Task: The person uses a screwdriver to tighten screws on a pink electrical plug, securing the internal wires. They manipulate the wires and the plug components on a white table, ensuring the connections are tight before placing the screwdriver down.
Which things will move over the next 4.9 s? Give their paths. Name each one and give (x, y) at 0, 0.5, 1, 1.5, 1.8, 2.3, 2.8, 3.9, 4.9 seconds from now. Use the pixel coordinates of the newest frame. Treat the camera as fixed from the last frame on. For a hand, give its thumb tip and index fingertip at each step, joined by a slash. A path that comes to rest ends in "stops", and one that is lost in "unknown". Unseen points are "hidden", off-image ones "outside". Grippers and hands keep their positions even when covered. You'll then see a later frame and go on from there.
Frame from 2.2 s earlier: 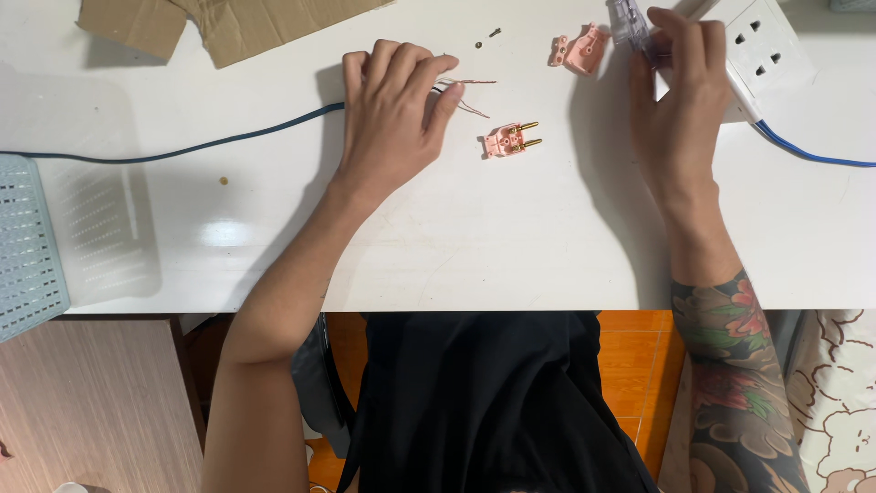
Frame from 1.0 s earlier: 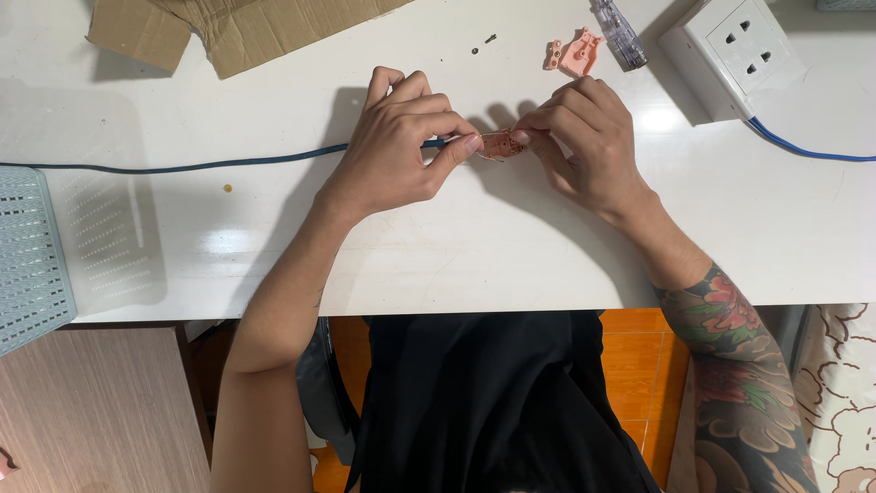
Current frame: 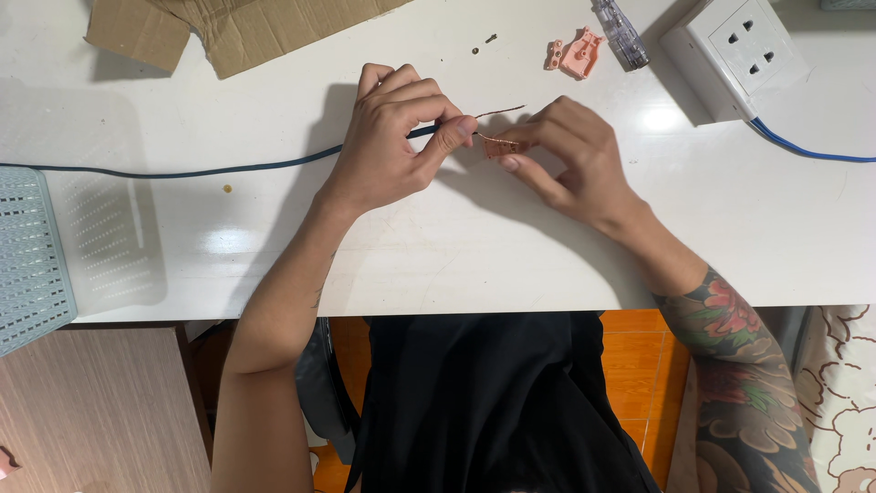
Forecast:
brass plug pin: (523, 129) (523, 129) (523, 129) (521, 130) (520, 131) (518, 134) (518, 133) (515, 145) (532, 123)
left hand: (477, 121)/(460, 149) (482, 107)/(461, 128) (478, 147)/(468, 164) (514, 171)/(508, 92) (507, 156)/(502, 126) (508, 154)/(497, 132) (511, 153)/(496, 133) (517, 145)/(503, 138) (481, 150)/(460, 148)
right hand: (501, 155)/(503, 136) (513, 140)/(509, 167) (534, 127)/(528, 116) (525, 130)/(515, 116) (527, 129)/(521, 120) (529, 126)/(514, 126) (535, 133)/(527, 128) (528, 143)/(512, 134) (536, 123)/(535, 118)

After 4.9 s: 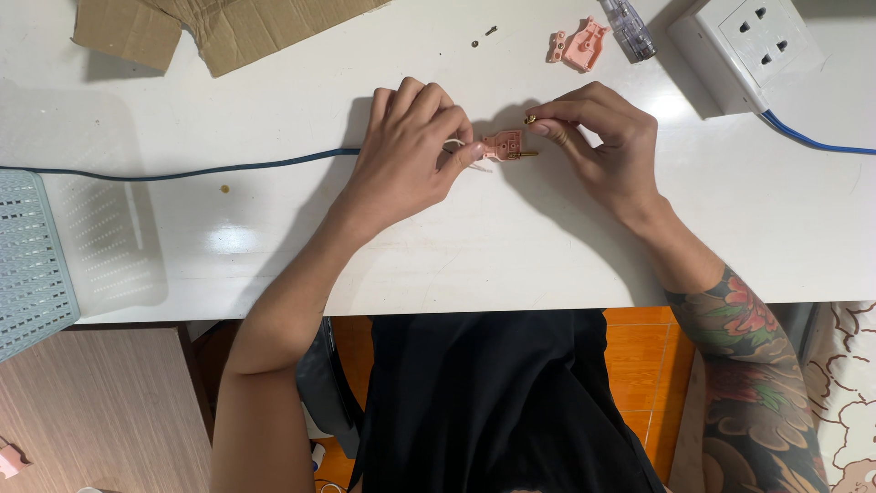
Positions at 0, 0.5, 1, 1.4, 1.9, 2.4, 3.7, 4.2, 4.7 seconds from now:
brass plug pin: (532, 119) (521, 133) (505, 149) (530, 131) (530, 131) (524, 133) (515, 137) stops
left hand: (480, 148)/(459, 146) (482, 137)/(467, 138) (490, 144)/(463, 142) (496, 142)/(476, 150) (493, 139)/(495, 145) (493, 140)/(493, 147) (505, 146)/(500, 123) (510, 152)/(494, 147) (507, 146)/(497, 141)
right hand: (537, 119)/(536, 113) (523, 131)/(523, 127) (506, 139)/(502, 131) (534, 126)/(531, 119) (536, 123)/(531, 117) (529, 126)/(527, 120) stops

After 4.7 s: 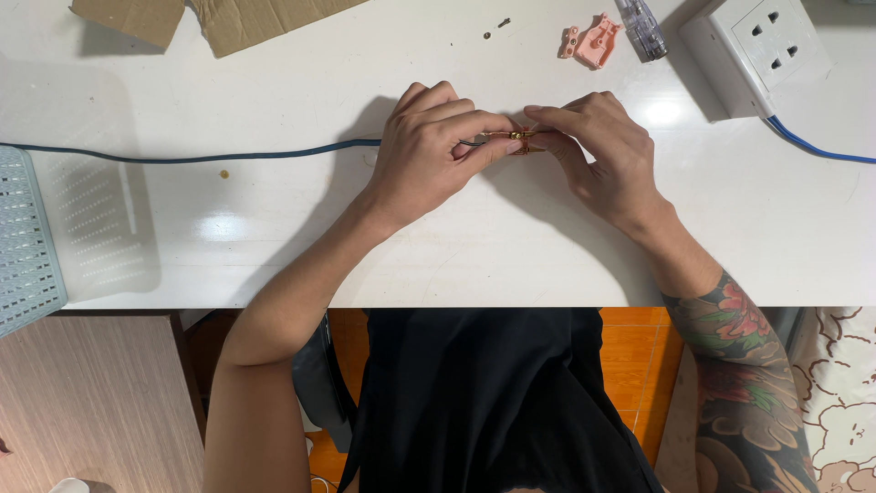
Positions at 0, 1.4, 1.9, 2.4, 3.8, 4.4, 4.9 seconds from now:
right hand: (539, 128)/(534, 115) (521, 132)/(520, 130) (512, 137)/(533, 127) (525, 141)/(534, 125) (522, 141)/(539, 130) (519, 137)/(530, 133) (524, 136)/(524, 128)

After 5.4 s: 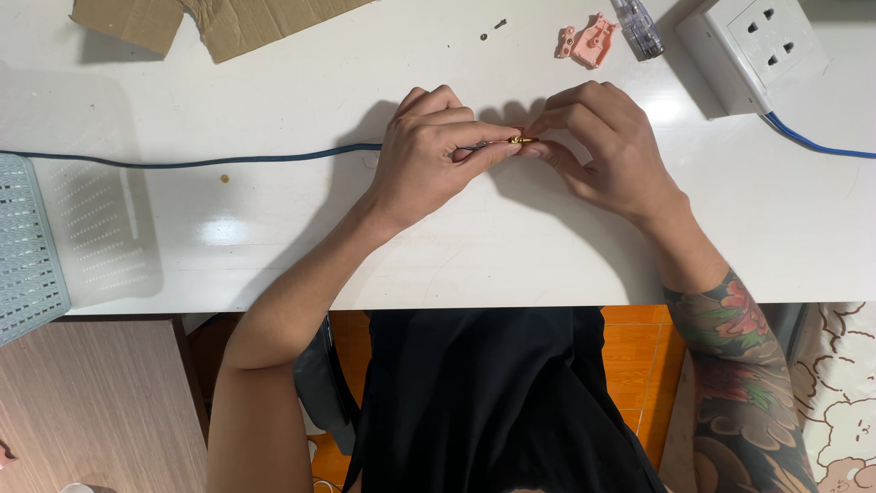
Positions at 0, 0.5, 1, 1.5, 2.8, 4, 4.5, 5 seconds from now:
brass plug pin: (521, 140) (520, 139) hidden hidden (520, 126) (513, 116) (505, 82) (514, 117)
left hand: (514, 144)/(515, 138) (513, 145)/(512, 135) (498, 140)/(483, 160) (491, 137)/(479, 163) (512, 135)/(508, 127) (509, 138)/(493, 83) (483, 91)/(476, 104) (517, 154)/(482, 135)
right hand: (525, 140)/(535, 128) (523, 143)/(529, 124) (531, 121)/(510, 127) (511, 124)/(527, 133) (529, 122)/(533, 119) (558, 100)/(567, 99) (532, 147)/(538, 137) (534, 154)/(545, 136)

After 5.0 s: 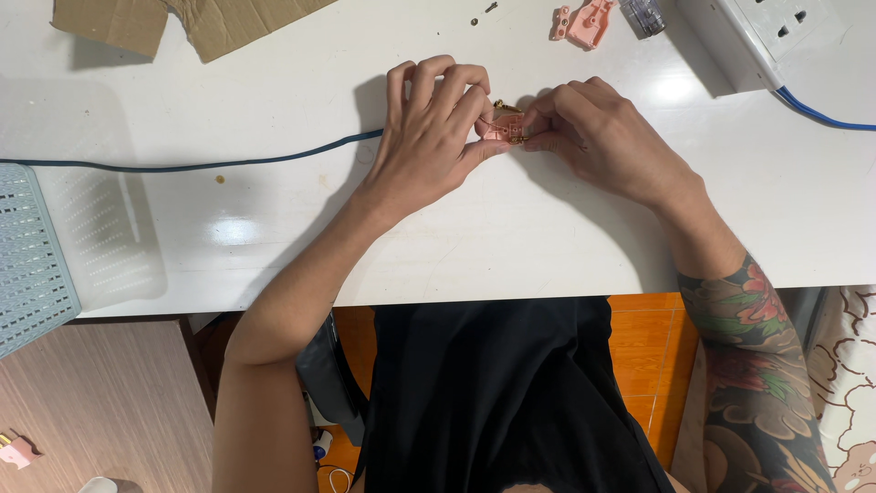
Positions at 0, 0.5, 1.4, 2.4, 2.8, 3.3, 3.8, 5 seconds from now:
brass plug pin: (506, 105) (508, 106) (494, 107) (489, 105) hidden hidden hidden (496, 106)
brass plug pin: (520, 138) (517, 136) (512, 124) (507, 125) (510, 125) (511, 124) (509, 120) (520, 116)
left hand: (512, 143)/(473, 126) (510, 141)/(477, 129) (504, 118)/(460, 141) (473, 125)/(468, 137) (510, 135)/(464, 143) (506, 124)/(463, 140) (503, 124)/(460, 140) (509, 140)/(473, 134)
right hand: (530, 142)/(540, 123) (535, 134)/(534, 127) (522, 126)/(519, 113) (519, 128)/(512, 115) (523, 118)/(519, 117) (532, 111)/(520, 115) (518, 121)/(513, 107) (526, 116)/(527, 105)

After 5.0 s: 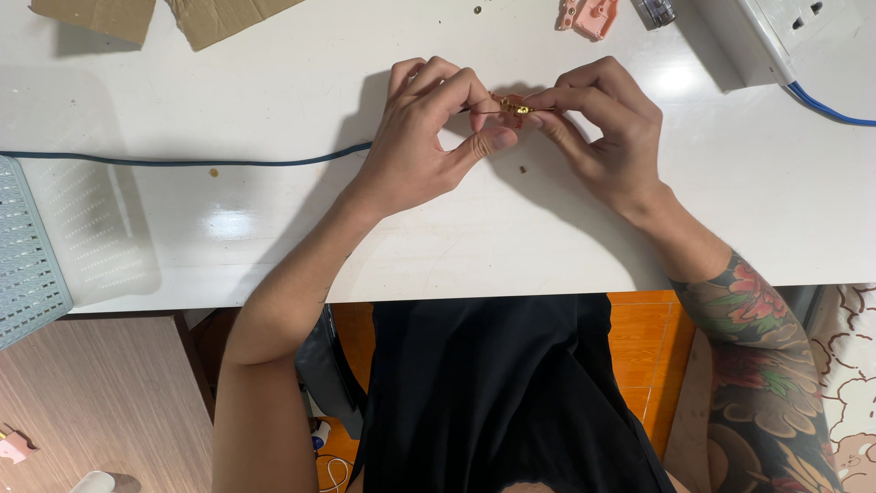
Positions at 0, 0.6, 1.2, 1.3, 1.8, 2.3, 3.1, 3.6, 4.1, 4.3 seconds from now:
brass plug pin: (526, 110) (520, 124) (530, 115) (529, 115) (518, 124) (519, 114) (520, 108) (520, 104) (511, 122) (508, 124)
left hand: (513, 134)/(476, 128) (508, 132)/(516, 108) (501, 124)/(506, 128) (505, 125)/(505, 134) (508, 131)/(519, 112) (515, 121)/(507, 105) (509, 114)/(510, 106) (514, 111)/(510, 102) (510, 118)/(498, 116) (509, 123)/(497, 116)
right hand: (531, 109)/(533, 97) (531, 112)/(527, 111) (534, 109)/(537, 99) (533, 110)/(537, 100) (528, 112)/(520, 106) (533, 107)/(526, 96) (541, 120)/(576, 63) (521, 165)/(519, 160) (527, 107)/(525, 103) (522, 110)/(523, 107)

